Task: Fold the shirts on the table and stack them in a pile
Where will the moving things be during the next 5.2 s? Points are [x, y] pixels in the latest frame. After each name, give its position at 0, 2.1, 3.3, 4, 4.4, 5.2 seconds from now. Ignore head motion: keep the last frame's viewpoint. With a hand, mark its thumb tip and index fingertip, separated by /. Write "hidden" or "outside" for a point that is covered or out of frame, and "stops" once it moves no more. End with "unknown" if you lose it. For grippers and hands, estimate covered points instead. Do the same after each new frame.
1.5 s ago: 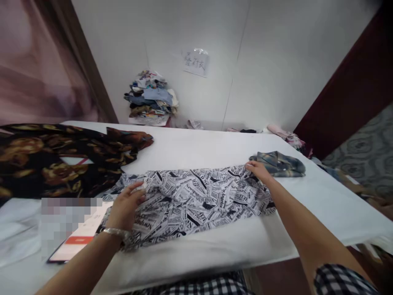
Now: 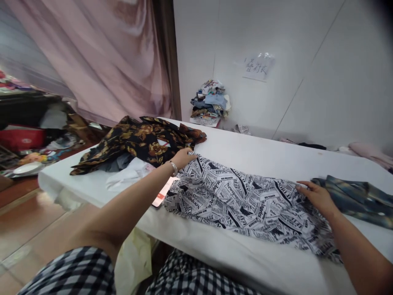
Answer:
black and white newspaper-print shirt: [243, 202] [220, 194] [237, 200] [244, 202] [282, 212] [280, 210]
right hand: [296, 187]/[296, 184] [255, 198]/[254, 186] [272, 199]/[273, 189] [247, 212]/[246, 196] [276, 201]/[274, 190] [259, 211]/[252, 202]

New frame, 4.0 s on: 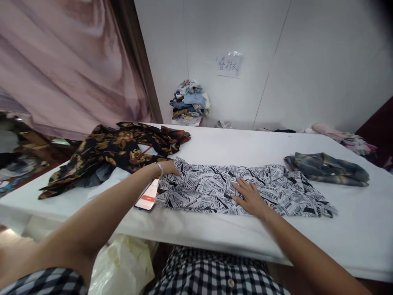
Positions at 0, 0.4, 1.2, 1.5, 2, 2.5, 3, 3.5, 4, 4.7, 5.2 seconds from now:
black and white newspaper-print shirt: [230, 188] [261, 189] [260, 188] [235, 188] [233, 189] [231, 189] [230, 191] [232, 188] [234, 186] [256, 189] [256, 184]
left hand: [182, 176]/[183, 172] [242, 166]/[231, 159] [218, 175]/[213, 169] [197, 177]/[193, 169] [195, 180]/[189, 173] [193, 177]/[190, 173] [194, 177]/[190, 173] [195, 177]/[190, 172] [201, 170]/[195, 162] [234, 189]/[230, 175] [231, 196]/[238, 194]
right hand: [234, 196]/[232, 184] [256, 181]/[254, 172] [243, 193]/[237, 187] [229, 193]/[226, 176] [227, 162]/[225, 157] [224, 170]/[225, 173] [228, 175]/[224, 174] [235, 199]/[233, 204] [219, 183]/[220, 175] [262, 187]/[264, 177] [260, 188]/[260, 174]

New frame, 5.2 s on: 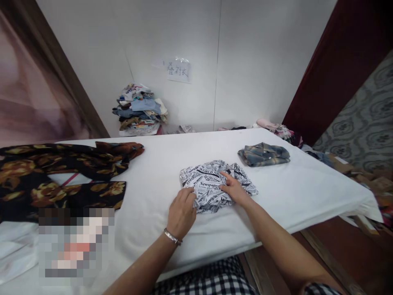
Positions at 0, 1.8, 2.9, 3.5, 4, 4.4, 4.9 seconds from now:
black and white newspaper-print shirt: [215, 185] [194, 197] [187, 200] [193, 202] [188, 202] [188, 201] [190, 204]
left hand: [192, 206]/[199, 202] [188, 179]/[183, 170] [161, 225]/[159, 197] [189, 181]/[183, 177] [172, 178]/[166, 183] [170, 182]/[165, 183] [177, 199]/[175, 194]
right hand: [219, 188]/[218, 174] [205, 200]/[206, 202] [219, 214]/[210, 216] [215, 183]/[206, 178] [219, 188]/[216, 189] [209, 182]/[209, 170] [206, 175]/[211, 171]

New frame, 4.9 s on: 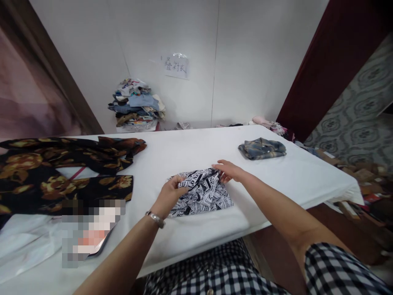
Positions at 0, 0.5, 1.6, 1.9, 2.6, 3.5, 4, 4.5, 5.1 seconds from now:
left hand: [190, 187]/[186, 183] [189, 183]/[183, 186] [175, 172]/[177, 172] [179, 176]/[184, 176] [174, 170]/[176, 169] [180, 175]/[177, 173] [174, 165]/[174, 169] [185, 198]/[186, 192] [188, 190]/[190, 179]
right hand: [212, 166]/[216, 164] [217, 176]/[213, 171] [212, 173]/[210, 170] [210, 170]/[206, 167] [213, 173]/[208, 160] [205, 172]/[204, 165] [215, 170]/[215, 163] [208, 201]/[200, 192] [209, 188]/[203, 175]

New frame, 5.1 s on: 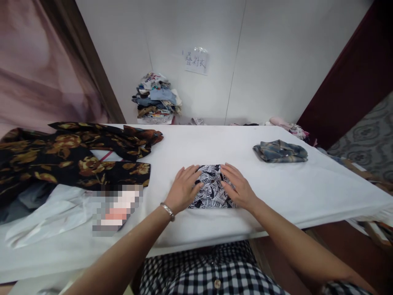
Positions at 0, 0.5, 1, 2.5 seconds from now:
black and white newspaper-print shirt: [211, 187] [211, 187] [207, 186] [212, 179]
left hand: [201, 184]/[203, 173] [201, 174]/[200, 169] [186, 173]/[179, 169] [205, 191]/[208, 180]
right hand: [223, 185]/[217, 171] [212, 177]/[213, 167] [228, 176]/[225, 173] [214, 188]/[210, 187]

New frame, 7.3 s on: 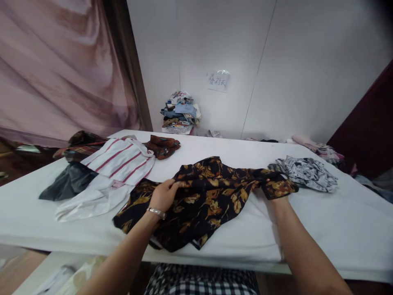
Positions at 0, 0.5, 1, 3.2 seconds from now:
black shirt with gold flowers: [206, 197] [204, 200] [201, 200] [204, 170]
left hand: [179, 183]/[178, 191] [173, 212]/[173, 203] [196, 250]/[203, 226] [179, 121]/[174, 122]

